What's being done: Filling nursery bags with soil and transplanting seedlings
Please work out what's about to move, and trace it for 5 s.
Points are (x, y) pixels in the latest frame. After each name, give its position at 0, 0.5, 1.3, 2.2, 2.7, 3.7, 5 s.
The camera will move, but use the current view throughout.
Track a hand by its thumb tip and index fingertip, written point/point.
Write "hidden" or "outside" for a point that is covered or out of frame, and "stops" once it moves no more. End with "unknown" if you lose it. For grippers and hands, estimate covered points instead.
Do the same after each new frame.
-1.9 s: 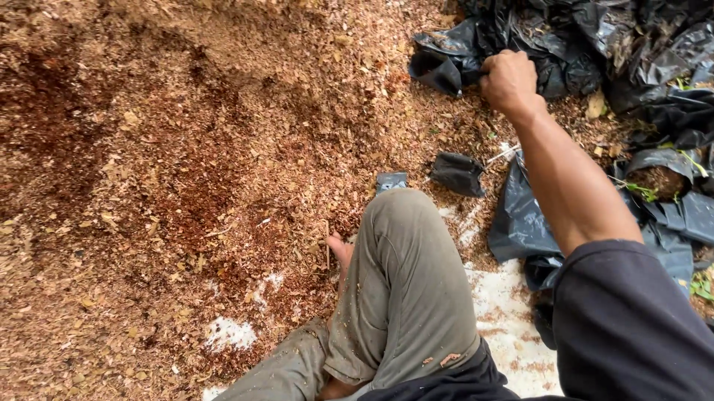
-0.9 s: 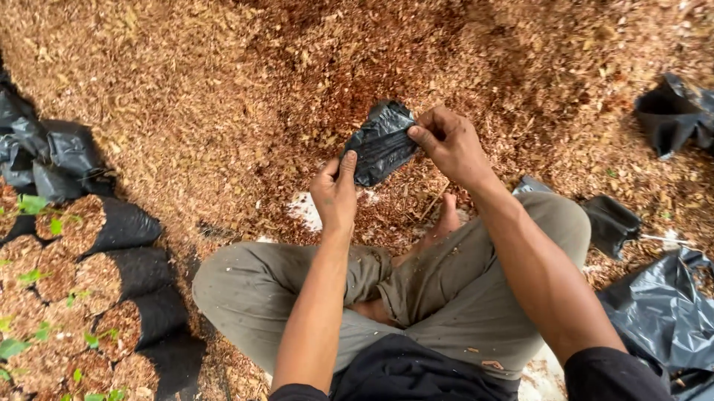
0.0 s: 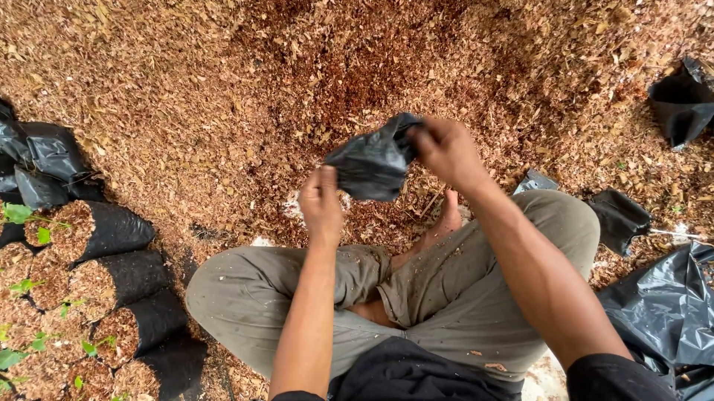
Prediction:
black plastic nursery bag: (374, 162) (388, 159) (383, 148) (379, 179) (385, 176) (379, 172) (250, 183)
left hand: (329, 168)/(343, 176) (363, 172)/(360, 169) (375, 183)/(374, 183) (351, 189)/(348, 180) (355, 201)/(354, 200) (362, 170)/(362, 168) (202, 178)/(203, 168)
right hand: (415, 143)/(409, 138) (407, 152)/(402, 146) (399, 162)/(391, 157) (376, 207)/(375, 207) (406, 203)/(413, 199) (392, 168)/(388, 144) (366, 41)/(371, 50)

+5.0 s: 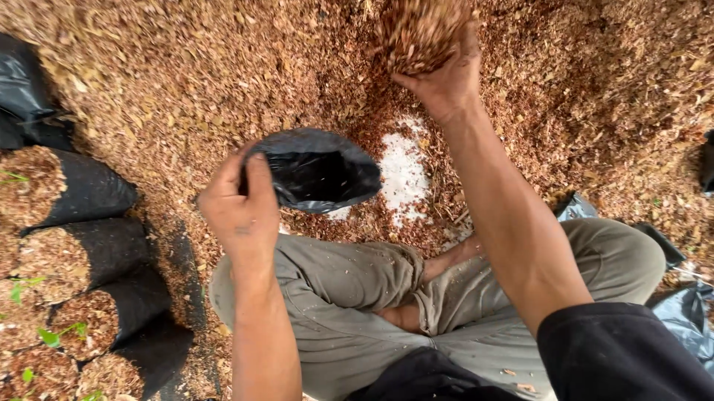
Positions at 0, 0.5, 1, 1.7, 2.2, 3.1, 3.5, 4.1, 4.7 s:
black plastic nursery bag: (315, 170) (333, 172) (421, 179) (414, 168) (410, 188) (423, 171) stops
left hand: (257, 156)/(258, 142) (281, 157)/(285, 147) (385, 166)/(374, 155) (402, 147)/(366, 142) (394, 159)/(391, 156) (396, 156)/(394, 157) (401, 157)/(396, 156) (398, 161)/(395, 158) (398, 155)/(392, 153)
right hand: (477, 20)/(450, 28) (363, 125)/(374, 135) (503, 68)/(566, 13) (468, 99)/(483, 78) (405, 180)/(409, 150) (501, 49)/(473, 50) (529, 94)/(490, 82) (532, 102)/(521, 107) (463, 27)/(435, 29)

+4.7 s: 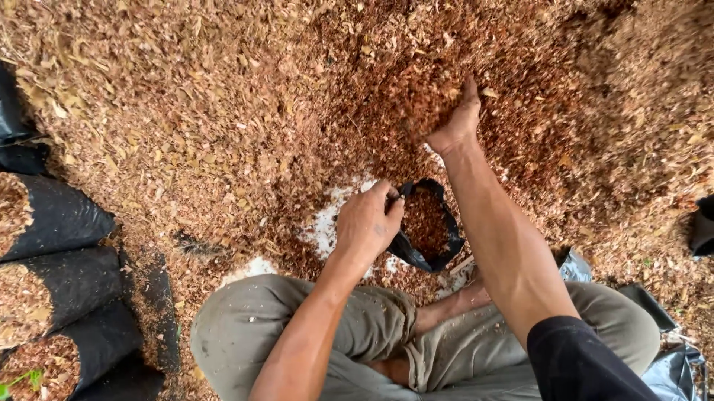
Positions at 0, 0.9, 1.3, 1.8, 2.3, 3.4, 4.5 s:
black plastic nursery bag: (425, 225) (419, 225) (423, 226) (425, 224) (413, 244) (424, 235) (435, 228)
left hand: (400, 202)/(393, 198) (400, 209)/(396, 206) (400, 207)/(397, 207) (403, 207)/(400, 203) (405, 205)/(401, 201) (382, 234)/(379, 219) (398, 229)/(395, 223)
right hand: (473, 80)/(444, 76) (467, 84)/(444, 92) (460, 79)/(438, 82) (495, 127)/(470, 116) (512, 197)/(482, 168) (459, 233)/(459, 216) (468, 223)/(474, 206)

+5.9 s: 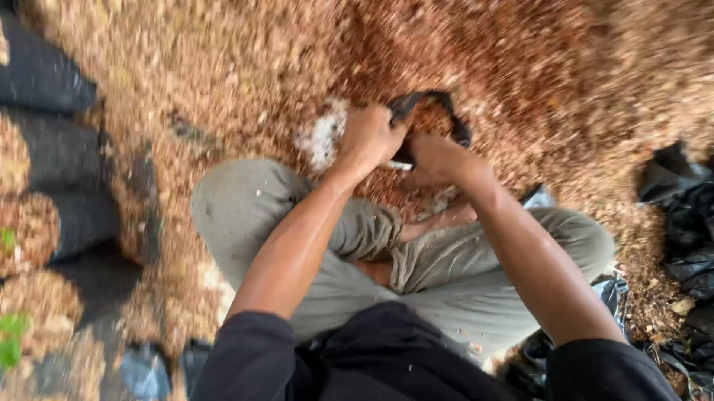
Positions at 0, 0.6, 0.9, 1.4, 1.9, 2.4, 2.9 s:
black plastic nursery bag: (428, 125) (433, 130) (432, 119) (428, 135) (428, 139) (441, 134) (449, 139)
left hand: (401, 130)/(389, 140) (413, 117)/(397, 82) (414, 101)/(414, 106) (419, 107)/(419, 108) (429, 120)/(428, 124) (416, 128)/(416, 94) (424, 174)/(445, 134)
right hand: (399, 205)/(412, 168) (422, 190)/(425, 137) (380, 196)/(402, 148) (451, 154)/(457, 153) (438, 161)/(430, 149) (454, 163)/(434, 154) (470, 172)/(452, 126)

